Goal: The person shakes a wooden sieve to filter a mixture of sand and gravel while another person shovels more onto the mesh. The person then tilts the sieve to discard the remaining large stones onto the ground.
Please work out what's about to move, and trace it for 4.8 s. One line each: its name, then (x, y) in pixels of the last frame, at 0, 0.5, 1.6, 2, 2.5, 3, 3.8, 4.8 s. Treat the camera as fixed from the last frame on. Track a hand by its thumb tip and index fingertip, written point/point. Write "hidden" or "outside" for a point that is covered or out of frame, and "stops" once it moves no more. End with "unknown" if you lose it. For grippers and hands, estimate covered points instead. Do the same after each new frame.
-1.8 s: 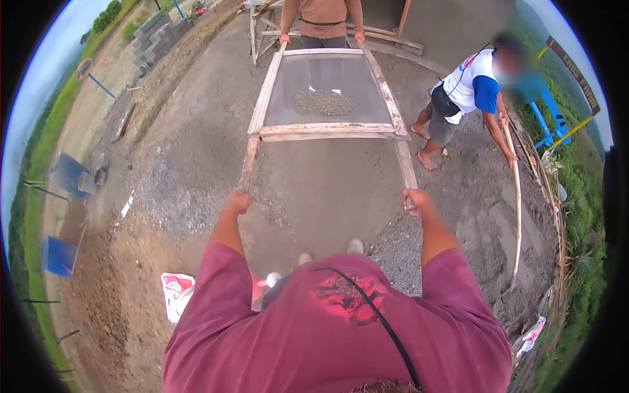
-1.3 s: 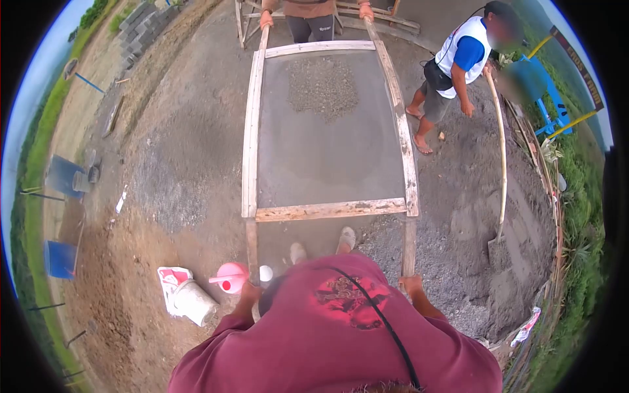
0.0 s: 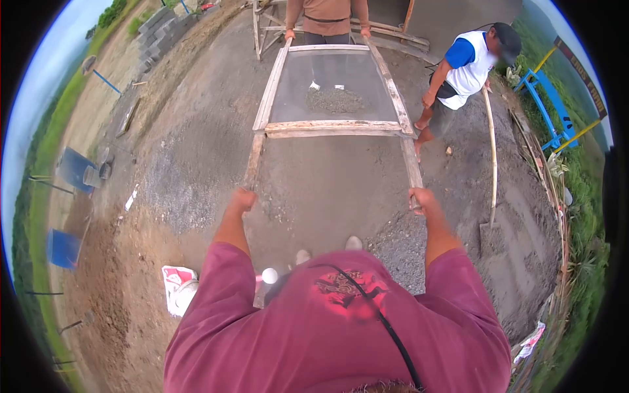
wooden-framed mesh sieve: (331, 86) (342, 130) (343, 121) (340, 81) (355, 111) (277, 116) (290, 105) (337, 112)
left hand: (253, 199)/(251, 204) (269, 280)/(264, 278) (274, 269)/(268, 268) (268, 206)/(265, 211) (317, 255)/(311, 257) (253, 242)/(252, 242) (248, 242)/(246, 245) (267, 240)/(266, 244)
right hand: (409, 196)/(410, 198) (407, 276)/(410, 276) (410, 261)/(413, 262) (416, 196)/(417, 197) (463, 238)/(463, 241) (390, 229)/(395, 228) (391, 226)/(395, 231) (405, 234)/(408, 235)

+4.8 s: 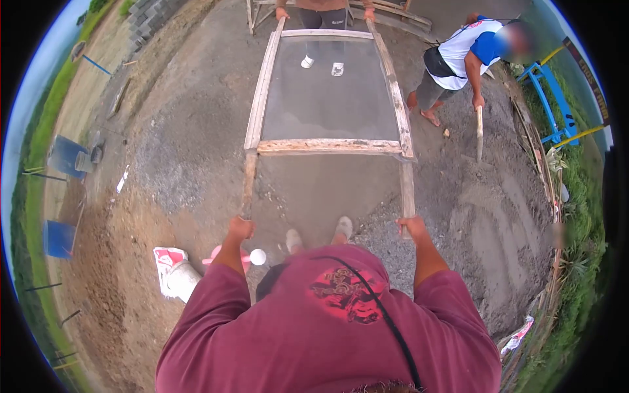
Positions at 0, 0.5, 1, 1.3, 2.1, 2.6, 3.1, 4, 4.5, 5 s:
wooden-framed mesh sieve: (328, 88) (327, 87) (314, 77) (316, 97) (309, 72) (312, 103) (313, 85) (317, 96) (312, 85) (317, 106)
left hand: (253, 224)/(251, 228) (253, 227)/(251, 233) (240, 205)/(238, 211) (239, 246)/(236, 247) (235, 198)/(233, 204) (237, 251)/(235, 252) (240, 222)/(239, 225) (242, 238)/(240, 242) (232, 211)/(232, 215) (244, 259)/(241, 262)
right hand: (398, 222)/(401, 223) (400, 222)/(401, 221) (392, 204)/(393, 207) (386, 246)/(388, 247) (397, 200)/(398, 201) (382, 253)/(384, 253) (394, 225)/(395, 226) (392, 246)/(395, 245) (387, 219)/(389, 221) (388, 264)/(392, 264)

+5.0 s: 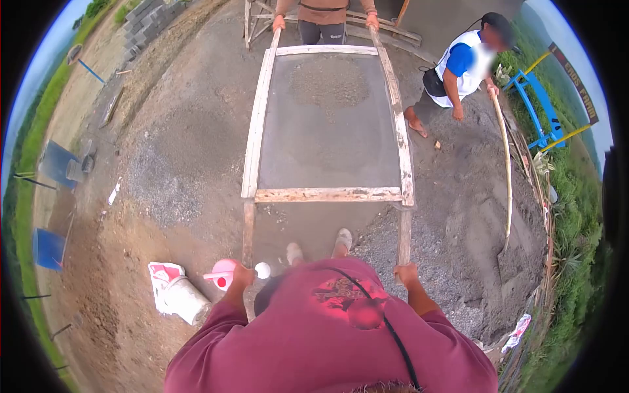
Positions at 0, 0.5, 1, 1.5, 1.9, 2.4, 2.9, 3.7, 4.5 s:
wooden-framed mesh sieve: (327, 120) (326, 84) (326, 121) (326, 72) (328, 117) (337, 79) (322, 123) (324, 98) (353, 75)
left hand: (254, 272)/(251, 275) (238, 202)/(239, 206) (251, 279)/(249, 281) (238, 187)/(237, 191) (256, 276)/(251, 276) (257, 201)/(255, 204) (246, 281)/(242, 280) (253, 238)/(248, 243) (274, 195)/(273, 203)
right hand: (397, 269)/(399, 269) (400, 205)/(400, 206) (389, 279)/(394, 279) (405, 188)/(405, 189) (398, 266)/(402, 268) (416, 193)/(416, 195) (387, 284)/(392, 285) (400, 234)/(402, 235) (432, 186)/(432, 188)

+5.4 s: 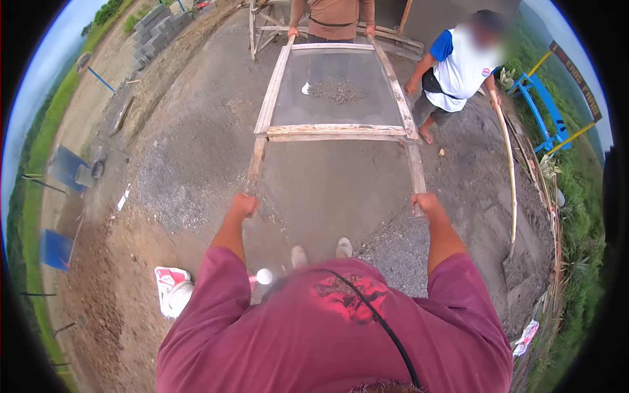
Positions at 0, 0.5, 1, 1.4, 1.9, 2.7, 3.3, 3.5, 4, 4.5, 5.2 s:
wooden-framed mesh sieve: (335, 87) (334, 138) (324, 101) (347, 141) (315, 117) (273, 108) (307, 115) (325, 113) (346, 114) stops
left hand: (255, 202)/(254, 208) (253, 285)/(248, 281) (242, 221)/(238, 222) (257, 279)/(251, 276) (281, 247)/(279, 251) (242, 241)/(241, 244) (245, 243)/(243, 250) (255, 242)/(254, 251) (270, 248)/(267, 254) (270, 245)/(267, 251) (271, 242)/(268, 246)
right hand: (413, 201)/(413, 203) (389, 290)/(393, 289) (391, 233)/(392, 234) (390, 307)/(393, 308) (423, 235)/(425, 237) (368, 215)/(376, 216) (392, 237)/(393, 240) (401, 238)/(401, 242) (414, 241)/(414, 245) stops

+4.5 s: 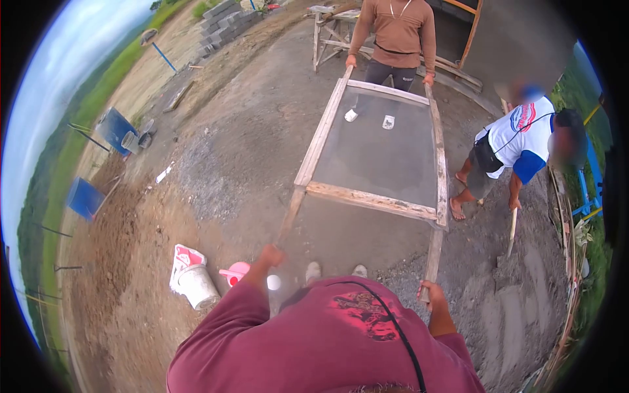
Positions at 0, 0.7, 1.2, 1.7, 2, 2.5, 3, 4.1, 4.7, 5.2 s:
wooden-framed mesh sieve: (379, 143) (382, 144) (360, 138) (342, 138) (343, 137) (358, 138) (370, 140) (361, 165) (354, 112) (355, 166)
left hand: (283, 255)/(279, 260) (284, 252)/(281, 256) (263, 237)/(260, 242) (249, 229)/(245, 233) (250, 232)/(247, 236) (258, 231)/(255, 235) (267, 247)/(263, 251) (253, 284)/(252, 284) (262, 204)/(260, 209) (245, 292)/(244, 290)
right hand: (423, 282)/(422, 285) (421, 285)/(420, 288) (394, 284)/(393, 287) (370, 284)/(370, 286) (372, 286)/(372, 288) (388, 280)/(388, 282) (403, 285)/(402, 287) (381, 327)/(381, 327) (413, 241)/(413, 243) (379, 330)/(379, 332)

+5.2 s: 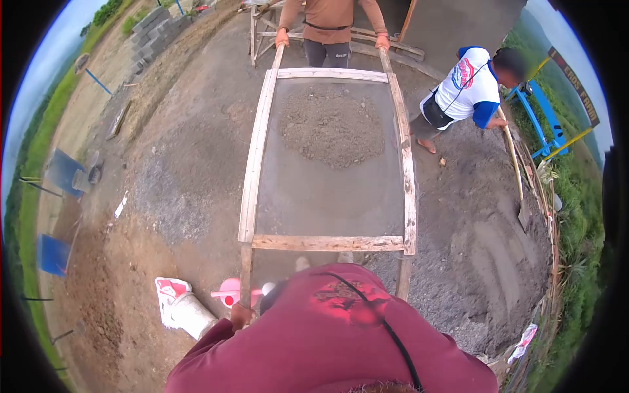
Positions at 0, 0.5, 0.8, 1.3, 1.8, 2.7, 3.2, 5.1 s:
wooden-framed mesh sieve: (330, 155) (329, 102) (329, 142) (322, 122) (329, 150) (329, 148) (331, 116) (338, 98)
left hand: (253, 311)/(252, 309) (243, 215)/(243, 218) (253, 283)/(250, 285) (242, 245)/(240, 249) (250, 300)/(248, 295) (254, 293)/(250, 291) (248, 238)/(246, 242) (251, 211)/(251, 216)
right hand: (394, 306)/(394, 307) (408, 213)/(408, 215) (396, 284)/(394, 286) (392, 250)/(392, 252) (392, 299)/(392, 300) (395, 291)/(395, 293) (401, 238)/(401, 240) (416, 207)/(417, 209)

